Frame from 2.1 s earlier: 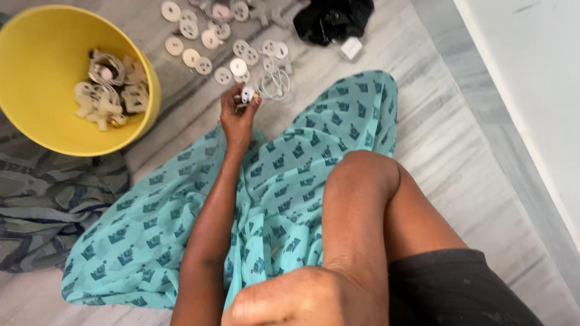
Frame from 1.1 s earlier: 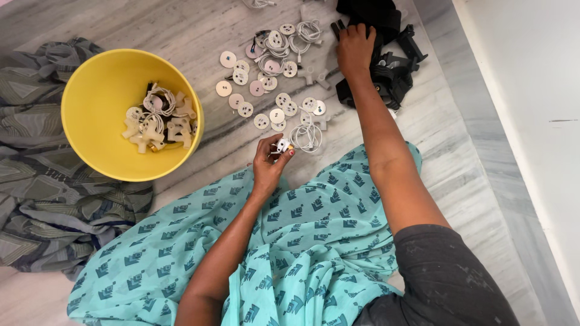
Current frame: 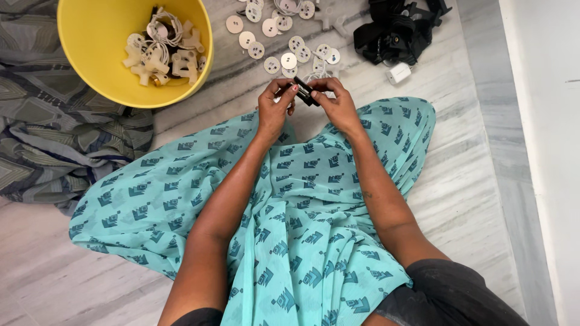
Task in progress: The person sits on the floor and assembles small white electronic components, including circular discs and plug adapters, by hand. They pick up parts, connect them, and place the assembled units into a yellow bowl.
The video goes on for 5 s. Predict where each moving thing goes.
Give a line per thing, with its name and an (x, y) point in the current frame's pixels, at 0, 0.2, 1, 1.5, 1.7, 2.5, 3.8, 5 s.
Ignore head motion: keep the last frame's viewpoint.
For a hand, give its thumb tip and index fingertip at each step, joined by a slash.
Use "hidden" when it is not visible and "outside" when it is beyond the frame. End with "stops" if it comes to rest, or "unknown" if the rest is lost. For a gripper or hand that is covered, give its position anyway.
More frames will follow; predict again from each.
left hand: (295, 86)/(295, 83) (293, 86)/(293, 81) (273, 78)/(278, 68) (277, 80)/(276, 64) (279, 81)/(276, 62) (290, 91)/(281, 68) (293, 92)/(281, 64) (292, 83)/(290, 79)
right hand: (313, 95)/(312, 83) (312, 93)/(314, 76) (313, 89)/(311, 84) (313, 91)/(314, 84) (313, 92)/(315, 84) (321, 84)/(321, 81) stops

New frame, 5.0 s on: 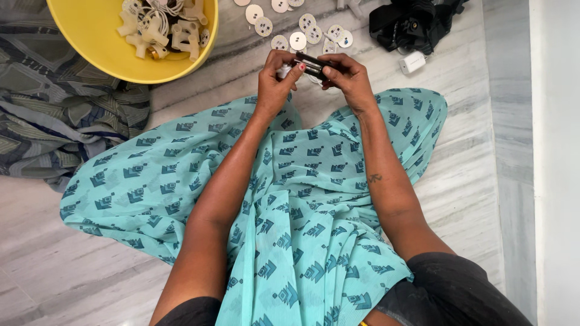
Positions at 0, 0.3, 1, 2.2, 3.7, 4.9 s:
white plug adapter with brass end: (286, 72) hidden hidden hidden hidden (270, 49)
black slotted clamp with metal rods: (314, 66) (302, 60) (303, 62) (297, 61) (301, 64) (305, 63)
left hand: (300, 65)/(298, 61) (288, 57)/(290, 60) (287, 57)/(289, 62) (281, 55)/(285, 60) (312, 77)/(309, 58) (271, 58)/(259, 33)
right hand: (328, 66)/(324, 57) (335, 57)/(328, 62) (322, 66)/(321, 76) (315, 70)/(314, 85) (318, 74)/(309, 82) (324, 67)/(317, 75)

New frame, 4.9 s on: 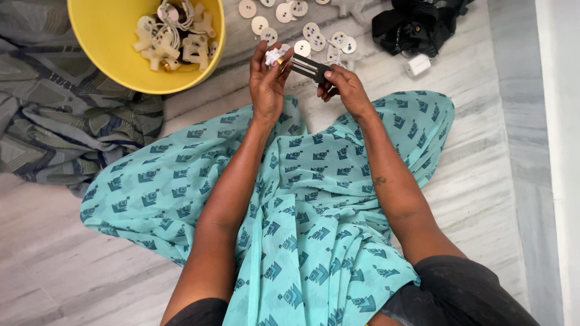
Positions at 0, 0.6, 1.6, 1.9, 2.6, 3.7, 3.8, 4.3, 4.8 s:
white plug adapter with brass end: (275, 57) (281, 54) (284, 55) (283, 54) (283, 58) (286, 61) stops
left hand: (277, 65)/(265, 42) (282, 62)/(275, 42) (283, 64)/(277, 46) (283, 64)/(277, 50) (279, 63)/(278, 46) (288, 64)/(284, 53) (288, 64)/(284, 53) (292, 66)/(288, 55) (287, 66)/(286, 55)

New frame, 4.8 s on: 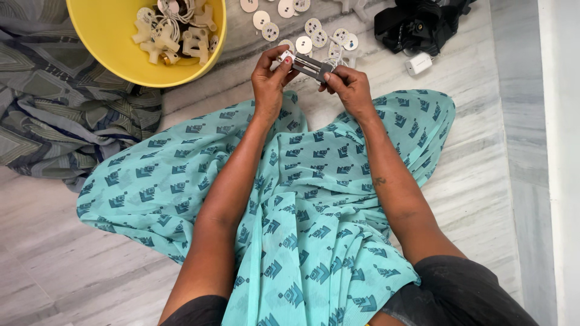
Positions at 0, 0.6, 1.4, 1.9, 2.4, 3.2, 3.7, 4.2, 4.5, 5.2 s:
white plug adapter with brass end: (286, 58) (280, 56) (285, 57) (285, 57) (287, 55) (291, 57) (292, 59) (282, 55) (297, 63) (301, 70)
black slotted clamp with metal rods: (313, 68) (327, 61) (325, 64) (324, 64) (323, 64) (320, 67) (318, 69) (356, 52) (347, 56) (338, 62)
left hand: (288, 61)/(287, 51) (269, 53)/(275, 47) (274, 54)/(282, 46) (273, 54)/(281, 44) (283, 57)/(281, 44) (292, 62)/(289, 49) (294, 65)/(289, 53) (291, 65)/(265, 40) (301, 74)/(290, 49) (299, 76)/(301, 60)
right hand: (327, 75)/(325, 85) (343, 68)/(340, 80) (341, 69)/(339, 81) (340, 69)/(338, 81) (339, 70)/(339, 83) (337, 73)/(337, 85) (331, 75)/(330, 86) (375, 53)/(369, 66) (367, 56)/(362, 69) (359, 62)/(357, 79)

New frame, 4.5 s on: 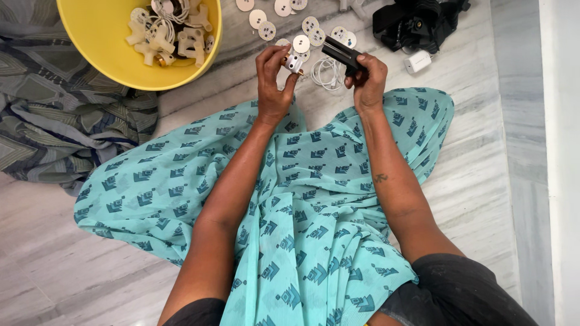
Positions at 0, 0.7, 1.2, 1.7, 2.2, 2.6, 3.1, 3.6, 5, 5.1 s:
black slotted clamp with metal rods: (343, 55) (335, 61) (334, 62) (332, 63) (333, 62) (382, 36) (383, 44) (385, 40) (325, 66) (325, 66)
left hand: (297, 74)/(286, 49) (296, 76)/(298, 61) (299, 76)/(297, 61) (294, 79)/(296, 63) (295, 78)/(294, 66) (307, 78)/(296, 62) stops
right hand: (364, 55)/(359, 69) (356, 61)/(354, 78) (355, 61)/(354, 78) (354, 62)/(354, 80) (353, 61)/(353, 79) (381, 48)/(365, 58) (383, 51)/(374, 58) (397, 48)/(384, 64) (348, 55)/(348, 64) (347, 56)/(347, 65)

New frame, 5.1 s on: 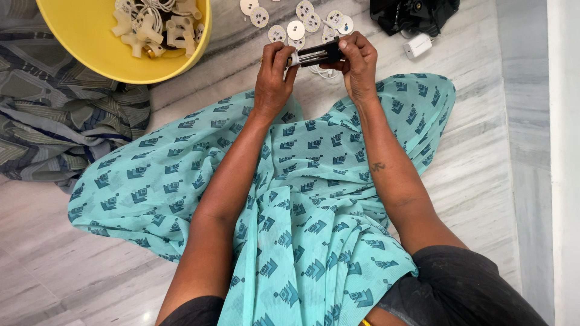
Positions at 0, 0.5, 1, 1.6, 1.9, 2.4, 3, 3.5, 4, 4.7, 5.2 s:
white plug adapter with brass end: (293, 59) (293, 66) (287, 48) (310, 65) (302, 61) (305, 60) (300, 56) (277, 37) (124, 20) stops
black slotted clamp with metal rods: (321, 53) (314, 62) (343, 43) (348, 40) (347, 41) (343, 41) (342, 37) (388, 27) (370, 38) stops
coiled white cable: (324, 65) (324, 65) (324, 65) (324, 65) (324, 65) (324, 65) (324, 65) (324, 65) (324, 65) (351, 52) (349, 53)
left hand: (296, 65)/(292, 48) (294, 72)/(292, 56) (294, 63)/(288, 35) (314, 73)/(309, 53) (311, 72)/(304, 49) (314, 72)/(307, 49) (309, 66)/(300, 43) (272, 45)/(268, 27) (165, 26)/(142, 5) (285, 61)/(263, 36) (285, 55)/(275, 35)
right hand: (344, 41)/(344, 52) (328, 50)/(336, 60) (371, 31)/(364, 36) (378, 31)/(368, 34) (375, 31)/(366, 35) (373, 32)/(365, 35) (369, 30)/(365, 38) (396, 34)/(384, 40) (368, 41)/(368, 35) (314, 47)/(312, 39) (298, 54)/(301, 38)

